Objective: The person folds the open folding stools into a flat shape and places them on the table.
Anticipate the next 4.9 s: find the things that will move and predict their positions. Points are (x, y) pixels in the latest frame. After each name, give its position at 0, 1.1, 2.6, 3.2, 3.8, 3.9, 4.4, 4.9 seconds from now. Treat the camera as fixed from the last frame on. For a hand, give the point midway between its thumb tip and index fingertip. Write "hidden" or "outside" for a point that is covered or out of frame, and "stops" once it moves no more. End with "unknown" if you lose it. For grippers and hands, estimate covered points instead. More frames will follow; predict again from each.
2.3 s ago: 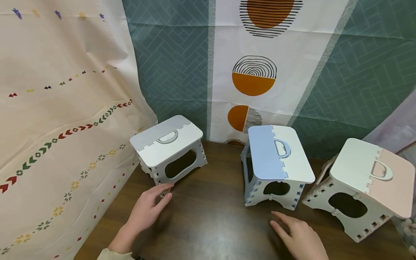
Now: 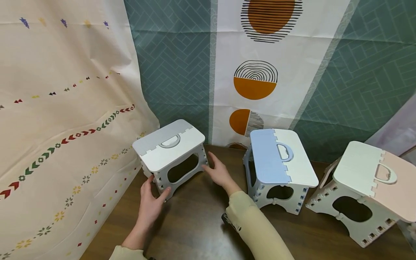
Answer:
grey and white folding stool: (172, 155) (176, 158) (183, 164) (182, 165) (182, 165) (183, 165) (184, 166) (187, 166)
right hand: (204, 158) (206, 164) (210, 184) (212, 183) (212, 188) (212, 189) stops

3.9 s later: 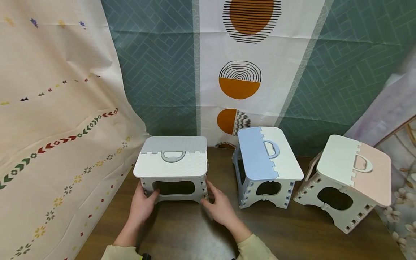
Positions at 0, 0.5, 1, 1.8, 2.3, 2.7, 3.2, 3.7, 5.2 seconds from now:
grey and white folding stool: (172, 168) (173, 168) (176, 168) (179, 168) stops
left hand: (151, 184) (152, 183) (155, 182) (158, 187) (158, 190) stops

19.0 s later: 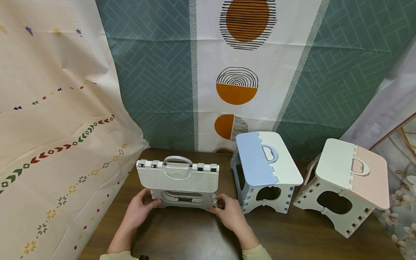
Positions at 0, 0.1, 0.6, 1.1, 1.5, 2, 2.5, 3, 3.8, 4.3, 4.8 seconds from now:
grey and white folding stool: (180, 184) (180, 184) (180, 183) (180, 177) (183, 175) (183, 181) (182, 185) (182, 186) (171, 179) stops
left hand: (157, 196) (157, 196) (157, 195) (155, 195) (154, 194) (152, 197) (153, 199) (152, 207) (140, 198) stops
right hand: (210, 206) (210, 206) (209, 207) (207, 203) (207, 204) (205, 206) (203, 208) (204, 212) (188, 210) (186, 207) (187, 205)

